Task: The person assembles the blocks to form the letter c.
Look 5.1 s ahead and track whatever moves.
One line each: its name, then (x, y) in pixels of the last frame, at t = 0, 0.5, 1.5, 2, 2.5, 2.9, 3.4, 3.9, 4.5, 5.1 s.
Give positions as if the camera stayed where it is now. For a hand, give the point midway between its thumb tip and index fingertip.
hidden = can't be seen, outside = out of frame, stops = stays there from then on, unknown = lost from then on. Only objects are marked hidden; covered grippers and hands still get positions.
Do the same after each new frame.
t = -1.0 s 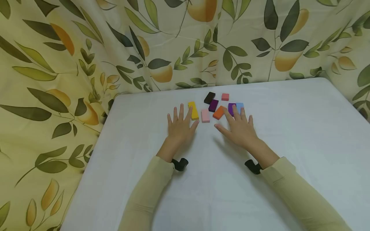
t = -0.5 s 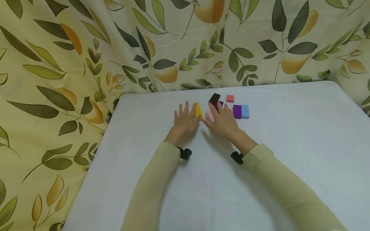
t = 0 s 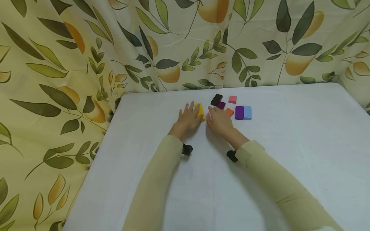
long yellow block: (200, 111) (201, 112) (200, 118) (199, 123) (200, 127) (200, 130) (201, 133) (201, 137) stops
light pink block: (209, 117) (207, 118) (211, 122) (212, 127) (213, 133) (214, 136) (214, 141) (213, 148) (208, 154) (203, 154)
left hand: (207, 109) (209, 110) (208, 119) (208, 124) (208, 127) unknown
right hand: (215, 112) (216, 121) (217, 126) (218, 132) (220, 137) (221, 142) (222, 147) (222, 155) (215, 161) (210, 160)

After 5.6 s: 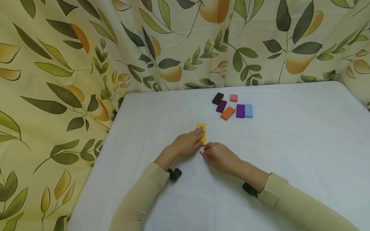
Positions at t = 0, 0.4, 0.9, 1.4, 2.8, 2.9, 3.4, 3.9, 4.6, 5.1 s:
light pink block: (203, 150) (203, 150) (203, 150) (209, 155) stops
orange block: (228, 113) (228, 113) (228, 113) (228, 113) (226, 113) (226, 113) (224, 117) (222, 119) (216, 122) (212, 122)
right hand: (210, 156) (210, 155) (210, 155) (215, 141) (234, 119) (233, 119) (231, 116) (228, 119) (222, 122) (218, 123)

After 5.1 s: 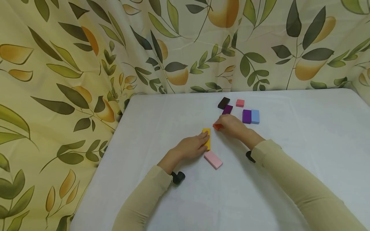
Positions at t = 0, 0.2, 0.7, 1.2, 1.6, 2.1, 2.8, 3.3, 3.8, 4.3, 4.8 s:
orange block: (217, 126) (216, 127) (214, 127) (212, 127) (210, 126) (210, 126) (211, 124) stops
right hand: (223, 127) (222, 128) (220, 127) (217, 127) (216, 126) (215, 127) (217, 125) (225, 120) (243, 116) (252, 118) (250, 119)

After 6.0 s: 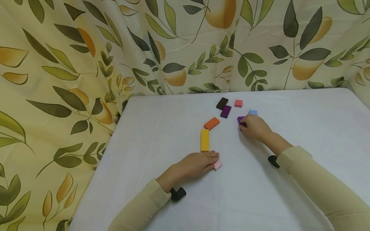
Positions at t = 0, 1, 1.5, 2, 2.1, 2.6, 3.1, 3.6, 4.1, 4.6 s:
bright violet block: (242, 121) (239, 131) (237, 136) (237, 139) (237, 139) (237, 142) (238, 146) (236, 150) (234, 157) (232, 161)
right hand: (247, 127) (246, 135) (245, 139) (245, 140) (245, 140) (244, 144) (243, 148) (241, 152) (239, 158) (237, 163)

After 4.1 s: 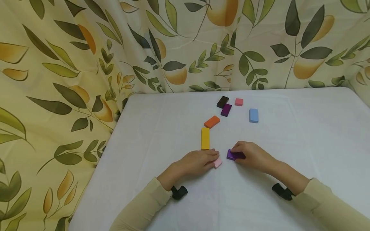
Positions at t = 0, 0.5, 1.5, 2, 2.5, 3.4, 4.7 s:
bright violet block: (234, 155) (233, 159) (230, 166) (230, 167) (229, 168) (232, 169) (232, 169)
right hand: (239, 157) (237, 161) (234, 168) (233, 169) (233, 170) (233, 161) (233, 123)

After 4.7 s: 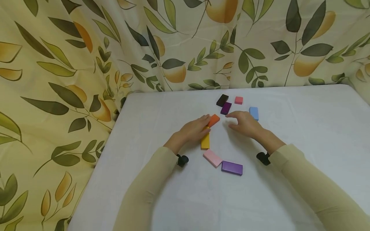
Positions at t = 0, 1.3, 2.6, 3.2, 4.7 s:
dark plum block: (226, 108) (226, 111) (226, 114) (224, 116) (223, 116)
right hand: (233, 121) (234, 110) (233, 115) (231, 117) (230, 119)

